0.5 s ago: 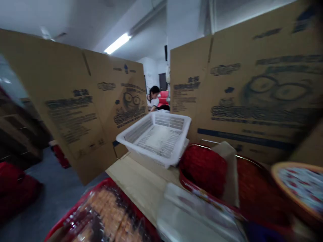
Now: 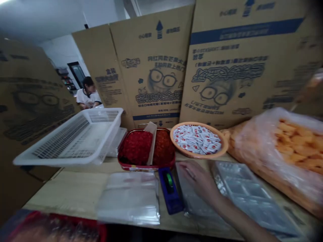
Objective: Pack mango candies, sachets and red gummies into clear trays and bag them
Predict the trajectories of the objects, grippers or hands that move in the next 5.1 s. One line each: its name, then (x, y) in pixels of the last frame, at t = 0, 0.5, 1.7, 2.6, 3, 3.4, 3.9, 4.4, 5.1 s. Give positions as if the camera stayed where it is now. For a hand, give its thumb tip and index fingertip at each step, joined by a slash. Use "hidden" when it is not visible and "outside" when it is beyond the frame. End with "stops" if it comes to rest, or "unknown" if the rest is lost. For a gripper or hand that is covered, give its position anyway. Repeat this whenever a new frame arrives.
clear compartment tray: (245, 195) (245, 195) (260, 196) (263, 192) (260, 192) (257, 192) (258, 191) (254, 188) (211, 182)
mango-shaped candy: hidden hidden hidden hidden (273, 163) (248, 165) (251, 167) (238, 162) (201, 162)
mango-shaped candy: hidden hidden hidden hidden hidden hidden hidden (291, 140) (208, 162)
right hand: (183, 169)/(177, 167) (228, 164)/(224, 165) (242, 161)/(235, 160) outside (274, 153)/(275, 151) (248, 161)/(247, 160) outside (291, 140)/(287, 136) (212, 159)/(211, 158)

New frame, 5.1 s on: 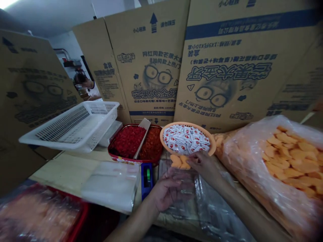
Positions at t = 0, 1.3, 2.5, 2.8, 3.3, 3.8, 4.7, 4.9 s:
clear compartment tray: (179, 180) (158, 164) (148, 163) (139, 164) (126, 165) (125, 161) stops
mango-shaped candy: (176, 161) (152, 149) (140, 150) (133, 152) (118, 155) (117, 153) stops
mango-shaped candy: (185, 162) (160, 147) (147, 148) (140, 150) (126, 152) (124, 150) stops
white and red sachet: hidden (154, 162) (142, 161) (134, 164) (120, 166) (119, 163) stops
white and red sachet: hidden hidden (154, 158) (145, 160) (131, 160) (130, 157) stops
left hand: (181, 185)/(181, 172) (155, 174)/(155, 153) (141, 173)/(143, 153) (134, 175)/(136, 156) (120, 176)/(122, 157) (120, 172)/(121, 158) stops
right hand: (188, 159)/(189, 158) (156, 162)/(149, 162) (152, 154)/(153, 156) (146, 155)/(145, 156) (152, 151)/(151, 150) (154, 150)/(152, 152) (138, 159)/(137, 160) (149, 153)/(148, 151)

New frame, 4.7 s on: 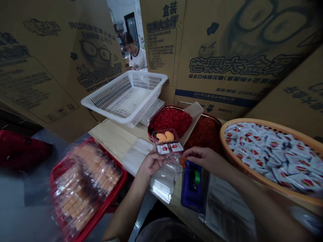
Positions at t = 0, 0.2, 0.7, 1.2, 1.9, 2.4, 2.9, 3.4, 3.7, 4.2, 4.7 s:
clear compartment tray: (170, 150) (169, 149) (169, 149) (169, 149) (167, 149) (168, 149) (162, 149) (160, 149) (162, 151) (169, 156) (177, 159)
mango-shaped candy: (161, 138) (160, 137) (160, 137) (160, 137) (159, 137) (160, 137) (152, 137) (151, 137) (154, 137) (161, 140) (170, 143)
mango-shaped candy: (170, 136) (168, 136) (168, 135) (168, 135) (167, 136) (168, 136) (160, 135) (159, 136) (162, 136) (171, 139) (180, 143)
white and red sachet: (163, 149) (162, 149) (162, 148) (162, 148) (161, 147) (161, 147) (155, 148) (153, 148) (156, 149) (163, 153) (170, 156)
white and red sachet: (176, 147) (175, 147) (174, 146) (175, 145) hidden hidden (167, 146) (165, 145) (168, 146) (176, 151) (186, 157)
orange gummy: (183, 162) (182, 161) (182, 160) (181, 160) hidden hidden (174, 159) (172, 159) (175, 162) (178, 170) (181, 179)
orange gummy: hidden hidden hidden (199, 144) (163, 160) (163, 162) (156, 161) (155, 162) (157, 163) (163, 169) (168, 173)
red gummy: hidden hidden hidden hidden hidden hidden hidden hidden (170, 155) (172, 165) (178, 170)
clear plastic tray lid: (230, 207) (230, 207) (230, 207) (230, 207) (230, 207) (230, 207) (230, 207) hidden hidden hidden (222, 204)
left hand: (164, 160)/(165, 143) (163, 159)/(164, 143) (161, 153)/(163, 144) (162, 153)/(163, 142) (162, 152)/(163, 145) (162, 153)/(164, 144) (154, 152)/(155, 141) (153, 152)/(154, 143) (155, 153)/(157, 143) (162, 158)/(166, 147) (168, 160)/(172, 149)
right hand: (188, 156)/(185, 155) (198, 149)/(196, 146) (196, 153)/(194, 151) (198, 144)/(199, 141) (164, 157)/(165, 158) (165, 154)/(165, 154) (191, 137)/(189, 136) (179, 134)/(178, 134) (172, 154)/(169, 156) (179, 162)/(175, 157) (222, 171)/(220, 163)

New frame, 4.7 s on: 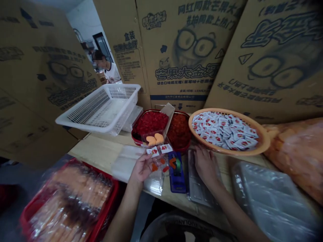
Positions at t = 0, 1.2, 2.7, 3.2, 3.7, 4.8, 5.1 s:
clear compartment tray: (159, 153) (161, 157) (179, 153) (183, 146) (188, 139) (181, 133) (180, 131)
mango-shaped candy: (151, 141) (152, 144) (170, 134) (179, 129) (187, 124) (186, 119) (186, 117)
mango-shaped candy: (159, 138) (160, 142) (180, 134) (188, 131) (196, 127) (195, 123) (195, 121)
white and red sachet: (153, 152) (155, 156) (171, 148) (176, 141) (181, 133) (177, 125) (175, 123)
white and red sachet: (166, 149) (167, 153) (186, 149) (191, 145) (196, 140) (189, 134) (187, 132)
orange gummy: (166, 169) (172, 169) (191, 168) hidden hidden hidden (181, 145)
orange gummy: (154, 167) (156, 171) (169, 165) (171, 153) (173, 143) (166, 133) (164, 130)
red gummy: (162, 161) (162, 165) (180, 162) (182, 154) (184, 147) (176, 137) (173, 134)
clear plastic tray lid: (202, 180) (161, 155) (177, 153) (182, 146) (187, 139) (181, 133) (179, 131)
clear plastic bag: (136, 169) (136, 169) (140, 170) (142, 169) (153, 160) (157, 165) (153, 167)
left hand: (152, 155)/(154, 146) (147, 150)/(158, 150) (147, 154)/(149, 151) (144, 158)/(146, 155) (156, 159)/(152, 153) (155, 156)/(152, 160) (157, 160)/(151, 157)
right hand: (195, 153)/(194, 148) (163, 129)/(164, 136) (182, 143)/(177, 139) unknown

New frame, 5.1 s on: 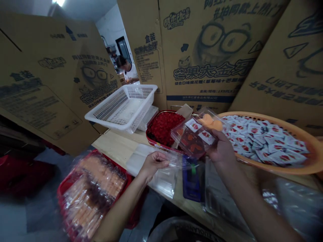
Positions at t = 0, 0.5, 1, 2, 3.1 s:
clear compartment tray: (198, 134) (196, 136) (194, 138) (192, 142) (188, 143)
mango-shaped candy: (206, 120) (203, 122) (201, 125) (198, 129) (189, 126)
mango-shaped candy: (217, 126) (214, 127) (212, 130) (208, 135) (199, 129)
white and red sachet: (193, 126) (190, 129) (189, 132) (187, 138) (181, 137)
white and red sachet: (206, 136) (203, 140) (202, 143) (199, 148) (195, 144)
orange gummy: (198, 149) (194, 152) (193, 155) (191, 160) (191, 159)
orange gummy: (180, 132) (178, 136) (177, 140) (176, 146) (173, 148)
red gummy: (190, 137) (187, 142) (186, 145) (184, 151) (182, 150)
clear plastic tray lid: (198, 134) (196, 136) (194, 138) (192, 142) (188, 143)
left hand: (171, 162)/(165, 159) (168, 158)/(165, 158) (167, 157)/(163, 158) (162, 155)/(160, 156) (169, 153)/(170, 157)

